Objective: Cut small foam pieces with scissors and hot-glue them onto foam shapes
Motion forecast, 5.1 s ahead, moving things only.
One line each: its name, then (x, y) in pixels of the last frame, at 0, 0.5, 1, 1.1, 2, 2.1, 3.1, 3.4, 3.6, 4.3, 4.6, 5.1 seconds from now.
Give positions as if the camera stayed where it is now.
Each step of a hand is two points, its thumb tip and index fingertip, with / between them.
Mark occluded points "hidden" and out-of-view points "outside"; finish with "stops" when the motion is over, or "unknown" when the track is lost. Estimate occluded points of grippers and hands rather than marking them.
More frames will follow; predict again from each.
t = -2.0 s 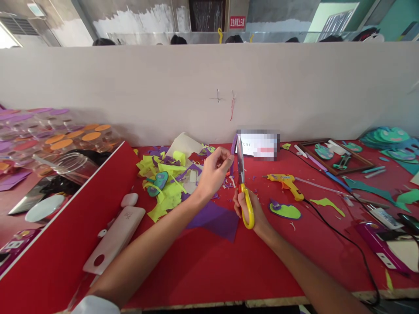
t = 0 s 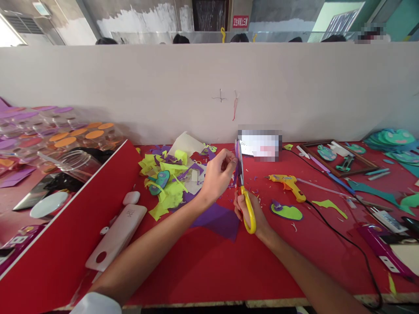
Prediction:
thin purple foam strip: (236, 159) (236, 159) (235, 157) (233, 155) (226, 143) (226, 144) (225, 150) (219, 142) (220, 144) (232, 160) (225, 161) (226, 148)
left hand: (234, 161)/(233, 165) (234, 161)/(234, 166) (233, 159)/(231, 164) (232, 156)/(229, 162) (221, 147)/(224, 149) (220, 147)/(223, 153) (219, 150)/(220, 157) (219, 146)/(218, 149) (225, 146)/(219, 150) (229, 156)/(224, 164) (223, 156)/(221, 161) (228, 152)/(227, 145)

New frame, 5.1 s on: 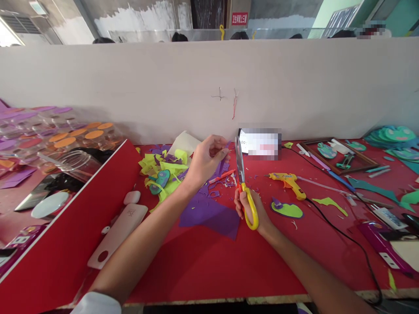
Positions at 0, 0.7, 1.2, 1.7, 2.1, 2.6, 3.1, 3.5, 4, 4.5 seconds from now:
thin purple foam strip: (226, 147) (229, 155) (233, 158) (235, 157) (236, 157) (231, 153) stops
left hand: (228, 151)/(227, 144) (227, 150)/(226, 156) (230, 154)/(228, 161) (232, 157)/(230, 164) (233, 158)/(230, 165) (232, 153)/(228, 159) (230, 152)/(228, 148) (227, 147)/(226, 153) (227, 149)/(225, 156) (228, 150)/(225, 158)
right hand: (240, 189)/(238, 202) (237, 192)/(235, 202) (236, 192)/(234, 202) (234, 192)/(237, 202) (233, 193)/(239, 202) (237, 190)/(243, 204) (236, 191)/(241, 203) (235, 195)/(233, 202) (233, 195)/(233, 203) (230, 196)/(234, 204)

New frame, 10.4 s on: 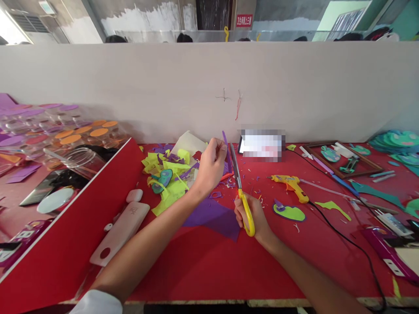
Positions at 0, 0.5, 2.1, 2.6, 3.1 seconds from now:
thin purple foam strip: (227, 150) (226, 146) (220, 135) stops
left hand: (224, 146)/(223, 154) (226, 149)/(227, 146) (222, 144)/(222, 149) stops

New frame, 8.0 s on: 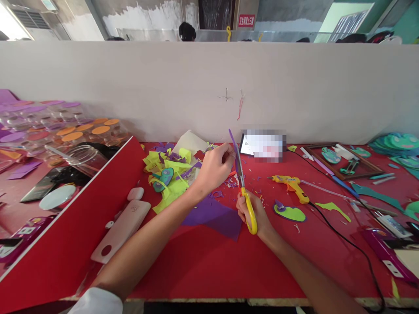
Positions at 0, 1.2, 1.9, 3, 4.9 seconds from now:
scissors with yellow and red handles: (243, 190) (246, 183) (218, 200) (223, 201) (236, 182)
thin purple foam strip: (234, 147) (229, 160) (192, 196) (206, 194) hidden
left hand: (231, 155)/(230, 162) (228, 171)/(224, 178) (193, 196)/(190, 203) (212, 193)/(210, 198) (164, 210)/(173, 212)
right hand: (236, 195)/(240, 205) (239, 188)/(245, 198) (226, 210)/(231, 207) (230, 210)/(223, 193) (241, 190)/(243, 178)

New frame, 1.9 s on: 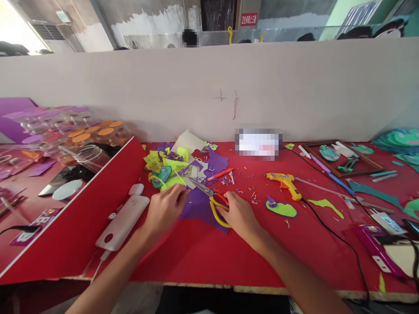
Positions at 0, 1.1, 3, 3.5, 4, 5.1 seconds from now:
scissors with yellow and red handles: (211, 195) (215, 197) (229, 179) (232, 178) (230, 177) (238, 180)
thin purple foam strip: (185, 192) (198, 190) hidden (171, 202) stops
purple foam sheet: (202, 208) (202, 208) (202, 208) (203, 182) stops
left hand: (185, 191)/(183, 198) (204, 189)/(202, 193) (159, 204)/(168, 206) (218, 206)/(223, 190) (215, 186)/(218, 179) (215, 191)/(223, 186)
right hand: (219, 205)/(224, 203) (223, 205)/(216, 189) (234, 187)/(237, 175) (237, 184)/(242, 173) (235, 185)/(238, 175) (276, 202)/(279, 198)

